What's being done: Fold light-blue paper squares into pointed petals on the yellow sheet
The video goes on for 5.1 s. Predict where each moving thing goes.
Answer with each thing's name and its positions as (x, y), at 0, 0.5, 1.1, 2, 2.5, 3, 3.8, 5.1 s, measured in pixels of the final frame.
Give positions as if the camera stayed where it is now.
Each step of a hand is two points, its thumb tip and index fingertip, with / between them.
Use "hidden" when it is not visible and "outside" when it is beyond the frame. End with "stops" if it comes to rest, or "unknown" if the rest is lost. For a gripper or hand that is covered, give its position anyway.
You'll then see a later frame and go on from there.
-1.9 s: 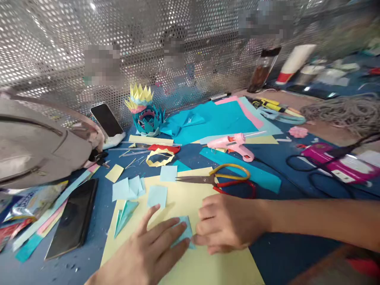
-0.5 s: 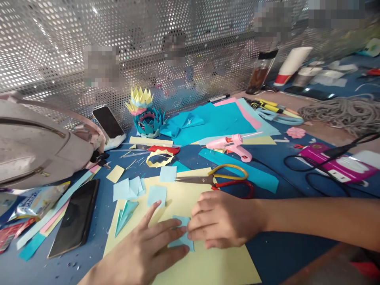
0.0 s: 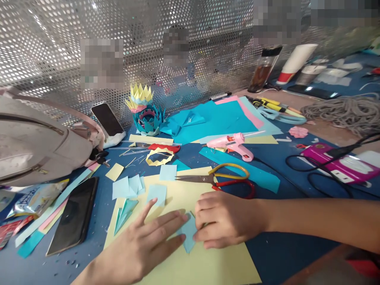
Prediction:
left hand: (167, 243)/(185, 236) (167, 251)/(185, 237) (170, 253)/(184, 245) (173, 255)/(186, 247) stops
right hand: (204, 254)/(195, 240) (201, 242)/(195, 239) stops

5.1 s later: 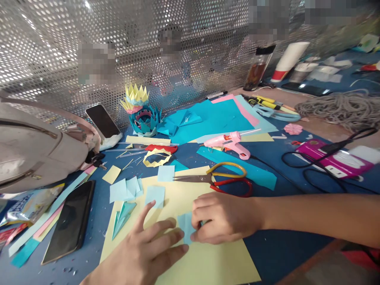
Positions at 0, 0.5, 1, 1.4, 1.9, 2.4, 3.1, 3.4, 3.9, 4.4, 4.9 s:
left hand: (170, 258)/(187, 249) (165, 255)/(185, 247) (170, 258)/(187, 246) (171, 259)/(186, 244) (171, 259)/(184, 245) (173, 261)/(185, 246) (173, 267)/(192, 245) (181, 261)/(194, 247) (175, 258)/(186, 246) (176, 261)/(192, 243) (177, 264)/(193, 242)
right hand: (201, 243)/(195, 239) (202, 243)/(195, 240) (202, 243)/(195, 240) (201, 243)/(196, 240) (201, 242)/(197, 240) (201, 243)/(197, 240) (192, 221)/(185, 213) (193, 223)/(194, 223) (196, 225)/(195, 227) (187, 227)/(189, 223) (189, 228)/(190, 226)

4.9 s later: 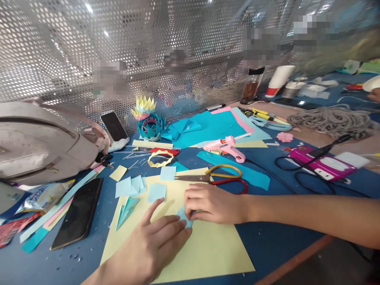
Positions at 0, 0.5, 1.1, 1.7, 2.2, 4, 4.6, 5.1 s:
light-blue folded paper: (185, 219) (186, 220) (186, 221) (186, 215) (190, 218) (202, 229) stops
right hand: (188, 219)/(189, 219) (192, 223)/(193, 223) (192, 219)/(193, 218) (196, 227)/(197, 222) (194, 207)/(193, 209) (199, 218)/(197, 217) (197, 214)/(198, 217) (197, 213)/(202, 217)

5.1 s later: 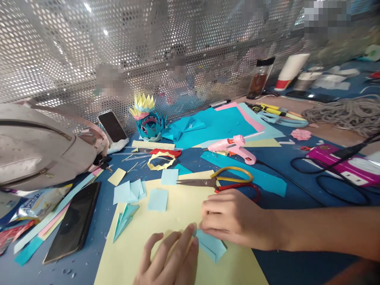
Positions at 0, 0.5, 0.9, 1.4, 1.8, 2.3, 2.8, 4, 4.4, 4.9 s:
light-blue folded paper: (211, 244) (211, 244) (211, 245) (211, 242) (211, 245) (210, 249) (208, 260) (201, 240) stops
left hand: (188, 261)/(194, 240) (191, 253)/(196, 242) (188, 256)/(197, 243) (190, 256)/(197, 241) (186, 271)/(197, 244) (184, 264)/(195, 243) (186, 267)/(198, 253) (184, 262)/(192, 242) (193, 274)/(194, 244) (194, 278)/(191, 241)
right hand: (203, 226)/(208, 230) (208, 222)/(205, 229) (206, 227)/(206, 231) (216, 231)/(234, 238) (206, 230)/(211, 227) (204, 226)/(197, 228) (204, 233)/(199, 236) (204, 222)/(214, 230) (207, 225)/(209, 234) (206, 225)/(213, 231)

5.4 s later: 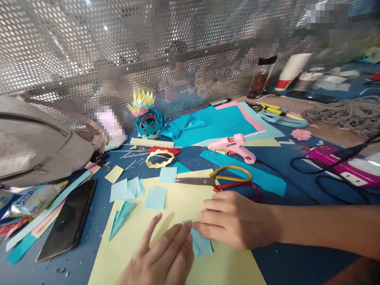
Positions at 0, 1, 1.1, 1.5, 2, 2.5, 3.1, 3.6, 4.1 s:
light-blue folded paper: (199, 241) (200, 241) (200, 241) (200, 241) (200, 233) (198, 232) (196, 229) (202, 235) (202, 243)
left hand: (196, 274)/(190, 242) (185, 258)/(194, 245) (185, 258)/(194, 245) (189, 265)/(192, 251) (190, 267)/(201, 243) (196, 282)/(189, 237) (178, 255)/(189, 237) outside/(198, 238) outside/(201, 240)
right hand: (200, 230)/(202, 227) (201, 235)/(195, 229) (200, 241)/(191, 229) (199, 230)/(204, 232) (200, 223)/(202, 221) (195, 219)/(196, 224) (202, 228)/(201, 221) (206, 230)/(217, 231) (216, 244)/(228, 244)

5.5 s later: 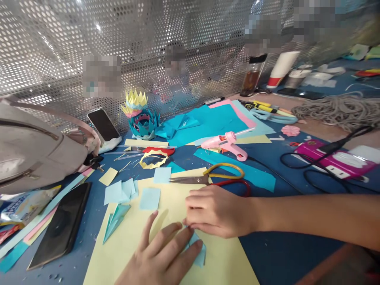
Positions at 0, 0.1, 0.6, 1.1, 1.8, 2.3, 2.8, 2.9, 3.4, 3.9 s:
light-blue folded paper: (195, 247) (193, 248) (190, 238) (188, 228) (192, 231) (194, 234) (193, 232) (193, 232) (191, 233) (191, 238)
left hand: (188, 264)/(200, 241) (197, 280)/(198, 247) (182, 261)/(196, 250) (177, 254)/(185, 234) (178, 253)/(188, 232) (180, 229)/(187, 233) (175, 223)/(182, 232) (173, 225)/(182, 232) (170, 226)/(178, 235) (175, 229)/(183, 237)
right hand: (190, 226)/(190, 224) (191, 231)/(194, 225) (191, 229)/(199, 227) (196, 244)/(206, 236) (190, 231)/(192, 220) (194, 227)/(193, 224) (195, 225)/(197, 222) (195, 226)/(197, 223) (196, 225)/(197, 224) (200, 227)/(198, 229)

